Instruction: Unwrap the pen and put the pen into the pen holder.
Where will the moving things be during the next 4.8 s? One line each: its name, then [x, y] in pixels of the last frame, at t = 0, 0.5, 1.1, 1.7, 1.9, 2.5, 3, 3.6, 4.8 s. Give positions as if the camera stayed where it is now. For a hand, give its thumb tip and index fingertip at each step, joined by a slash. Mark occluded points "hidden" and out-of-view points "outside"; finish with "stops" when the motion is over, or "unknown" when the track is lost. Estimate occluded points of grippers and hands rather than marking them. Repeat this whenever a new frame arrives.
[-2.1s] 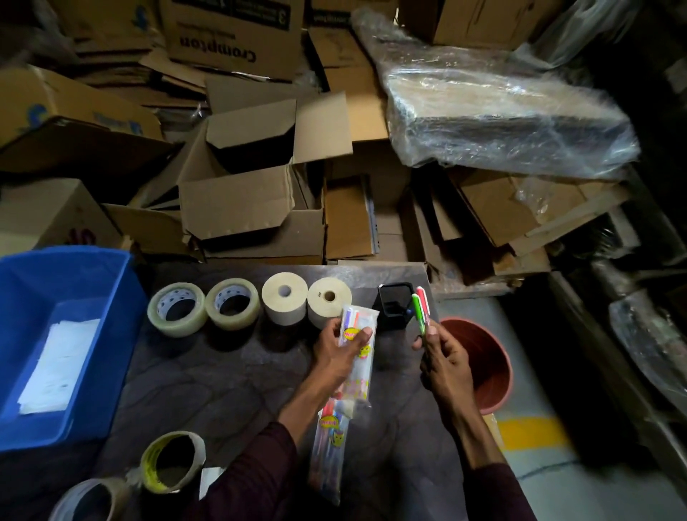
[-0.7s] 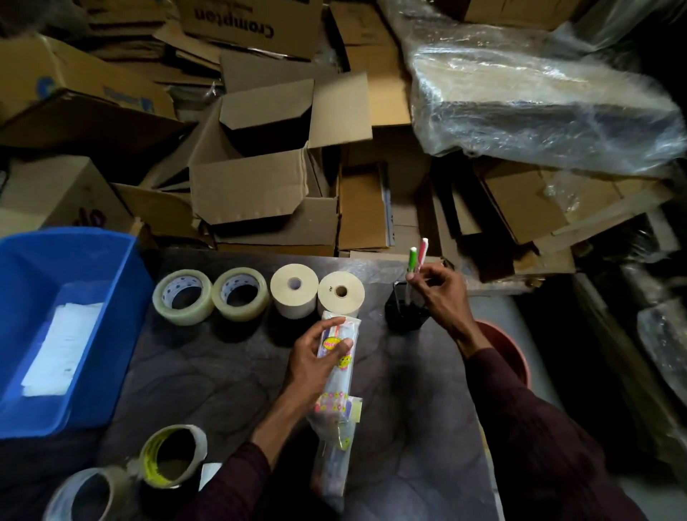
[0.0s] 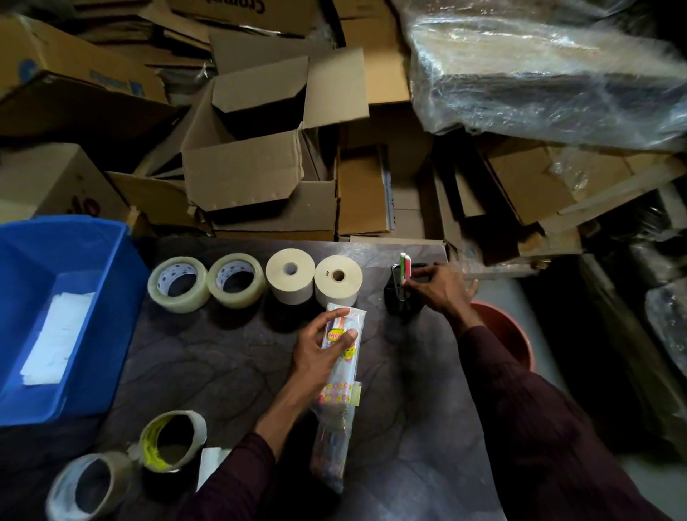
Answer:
clear plastic pen wrapper: [341, 357] [350, 327] [364, 321] [358, 327] [364, 335] [360, 327] [363, 335] [322, 360] [307, 341]
purple and orange pens: hidden hidden hidden hidden hidden [354, 359] [359, 376] [456, 315] [413, 268]
left hand: [353, 333]/[347, 315] [349, 299]/[345, 280] [363, 305]/[348, 275] [361, 310]/[349, 276] [371, 315]/[361, 279] [366, 308]/[358, 274] [368, 317]/[359, 282] [326, 355]/[319, 320] [330, 338]/[323, 320]
right hand: [401, 277]/[410, 278] [386, 371]/[383, 376] [387, 383]/[397, 373] [364, 380]/[370, 367] [355, 385]/[358, 387] [365, 391]/[360, 381] [361, 394]/[355, 387] [449, 321]/[441, 311] [413, 286]/[418, 267]

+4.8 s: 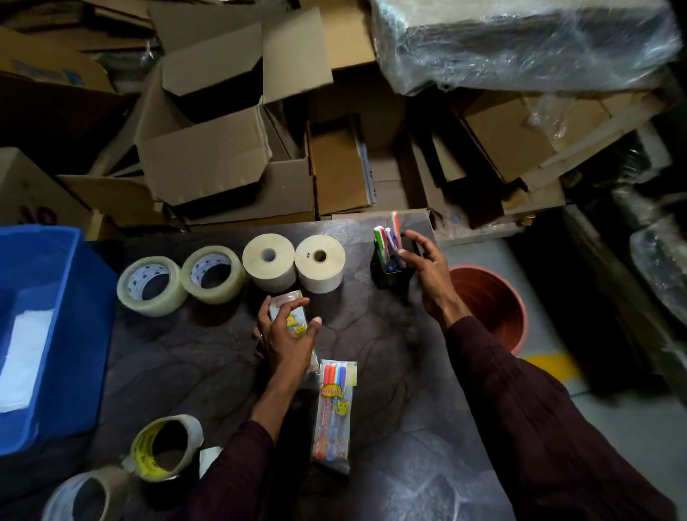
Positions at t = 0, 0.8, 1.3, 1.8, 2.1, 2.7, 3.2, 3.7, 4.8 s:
clear plastic pen wrapper: [294, 328] [270, 337] stops
clear plastic pen wrapper: [335, 414] [334, 408] [341, 393] [347, 350] [352, 347] [349, 346] [326, 321] [359, 374] [347, 362]
blue and purple pens: [338, 406] [340, 397] [345, 390] [351, 349] [352, 350] [354, 371] [379, 402] [360, 370] [457, 283]
red and orange pens: [326, 406] [327, 397] [332, 387] [336, 349] [340, 352] [336, 346] [316, 325] [350, 401] [336, 360]
left hand: [318, 321]/[309, 304] [321, 391]/[318, 371] [349, 373]/[352, 375] [350, 332]/[347, 323] [356, 337]/[348, 323] [348, 328]/[345, 319] [329, 307]/[326, 297] [364, 367]/[368, 352] [350, 347]/[351, 339]
right hand: [398, 257]/[402, 237] [336, 421]/[350, 433] [345, 406]/[350, 413] [367, 418]/[370, 400] [373, 394]/[382, 383] [373, 409]/[384, 395] [397, 432]/[398, 416] [379, 391]/[380, 373] [444, 293]/[436, 294]

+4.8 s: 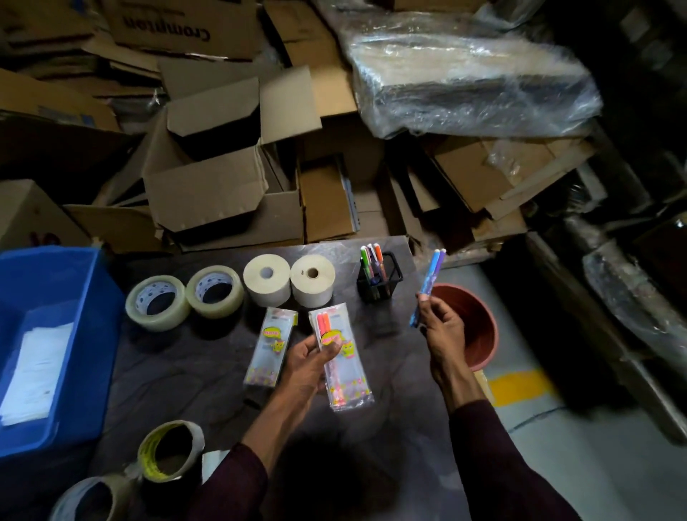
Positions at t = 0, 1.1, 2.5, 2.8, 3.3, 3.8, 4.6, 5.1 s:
clear plastic pen wrapper: [340, 357] [313, 349] [326, 325] [328, 326] [327, 324] [331, 325] [321, 330] [310, 389]
blue and purple pens: [428, 286] [383, 257] stops
red and orange pens: [331, 354] [302, 350] [317, 321] [322, 324] [329, 336] [335, 341] [414, 337] [403, 238]
left hand: [342, 345]/[343, 340] [311, 339]/[311, 332] [323, 310]/[305, 290] [328, 313]/[311, 293] [324, 310]/[309, 290] [328, 311]/[313, 291] [316, 315]/[306, 296] [317, 376]/[319, 371]
right hand: [420, 298]/[414, 300] [384, 263]/[393, 249] [337, 374]/[347, 349] [336, 371]/[340, 359] [342, 377]/[346, 364] [349, 377]/[346, 368] [413, 350]/[399, 353] [392, 249]/[388, 246]

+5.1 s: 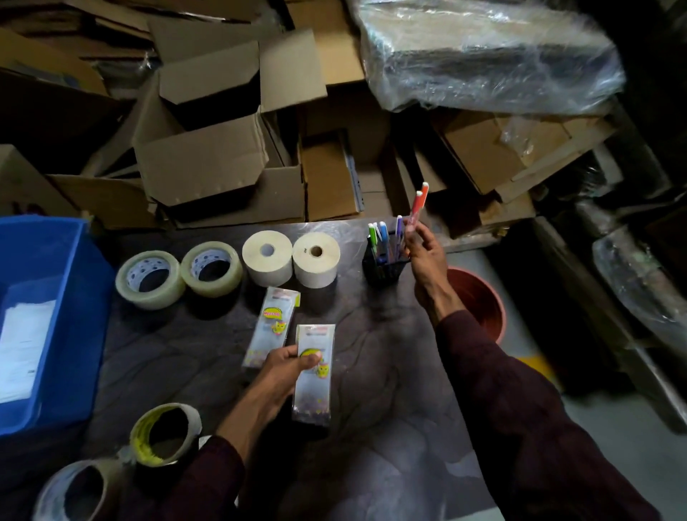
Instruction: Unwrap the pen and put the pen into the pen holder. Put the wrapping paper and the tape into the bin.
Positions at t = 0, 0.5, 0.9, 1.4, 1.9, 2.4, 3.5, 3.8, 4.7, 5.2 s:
clear plastic pen wrapper: [272, 329] [272, 329] [272, 329] [272, 329] [272, 329] [271, 327] [290, 376] [340, 355] [478, 294] [457, 312]
clear plastic pen wrapper: [313, 373] [315, 376] [314, 377] [311, 380] [313, 377] [302, 357] [313, 370] [364, 354] [490, 300] [466, 316]
red and orange pens: [415, 215] [402, 228] [396, 230] [389, 231] [401, 237] stops
left hand: [320, 360]/[323, 354] [321, 356]/[322, 356] [322, 357]/[323, 357] [320, 361]/[321, 359] [311, 347]/[317, 351] [265, 342]/[262, 346] [234, 475]/[216, 481] [245, 452]/[226, 451] [481, 305]/[475, 302] [449, 305]/[454, 302]
right hand: [404, 226]/[399, 223] [390, 243]/[390, 238] [402, 223]/[409, 214] [394, 213]/[385, 224] [401, 238]/[393, 243] [306, 331]/[304, 334] [312, 340]/[306, 352] [368, 326]/[357, 339] [491, 300]/[488, 303] [463, 315]/[460, 316]

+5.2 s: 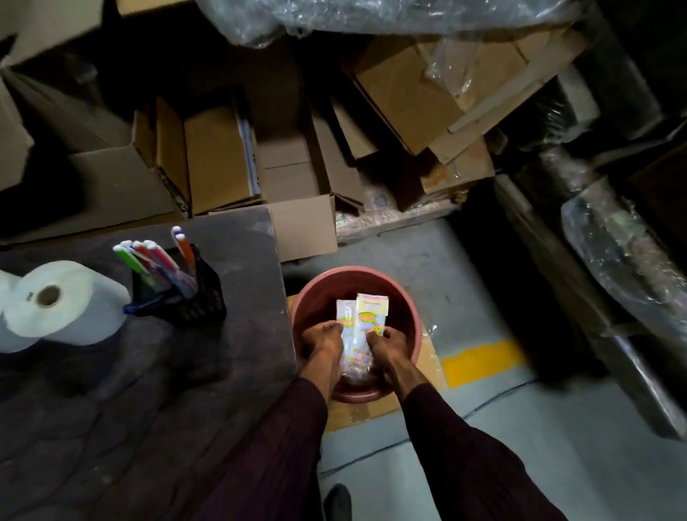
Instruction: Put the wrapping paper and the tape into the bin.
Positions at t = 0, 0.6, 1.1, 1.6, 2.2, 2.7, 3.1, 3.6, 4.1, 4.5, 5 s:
clear plastic pen wrapper: [368, 335] [353, 338] [353, 338] hidden hidden hidden hidden hidden hidden hidden hidden
small white paper roll: outside outside outside outside outside outside [272, 431] [367, 328] [347, 338] [348, 350] [348, 350]
small white paper roll: outside outside outside outside outside [71, 512] [314, 399] [391, 338] [363, 346] [362, 366] [362, 366]
left hand: [340, 325]/[343, 322] [352, 325]/[353, 324] [43, 466]/[32, 462] outside outside outside [272, 451]/[273, 417] [372, 332]/[370, 328] [356, 338]/[338, 338] [348, 301]/[355, 321] outside
right hand: [367, 332]/[366, 333] [371, 333]/[364, 331] [217, 402]/[197, 415] outside outside outside/[81, 473] [282, 417]/[286, 381] [384, 331]/[378, 334] [365, 337]/[362, 342] [372, 329]/[360, 338] outside

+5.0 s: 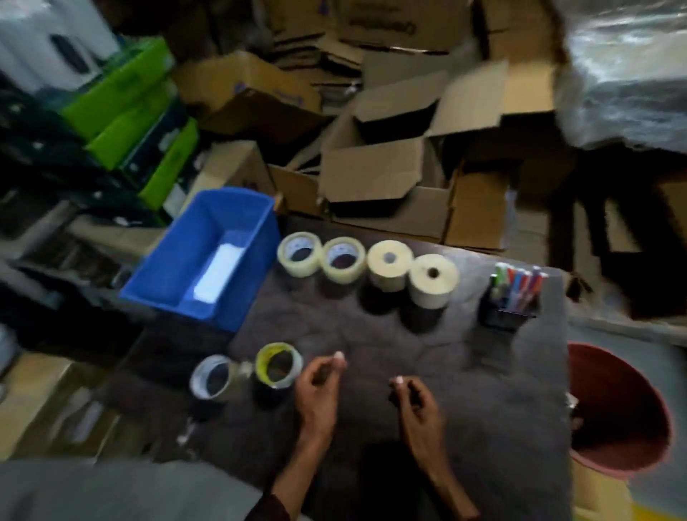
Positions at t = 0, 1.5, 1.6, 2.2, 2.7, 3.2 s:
used tape roll with yellow core: [278, 365] [383, 366] [415, 374] [658, 436] [628, 418] [596, 421]
used brown tape roll with white core: [217, 378] [319, 352] [349, 353] [593, 391] [594, 396] [572, 406]
left hand: [341, 361]/[345, 369] [334, 377]/[327, 333] [368, 379]/[359, 333] [620, 424]/[618, 372] [615, 409]/[618, 380] [589, 412]/[590, 384]
right hand: [397, 380]/[389, 382] [357, 371]/[373, 342] [390, 377]/[406, 349] [650, 429]/[668, 410] [629, 414]/[639, 394] [595, 416]/[605, 395]

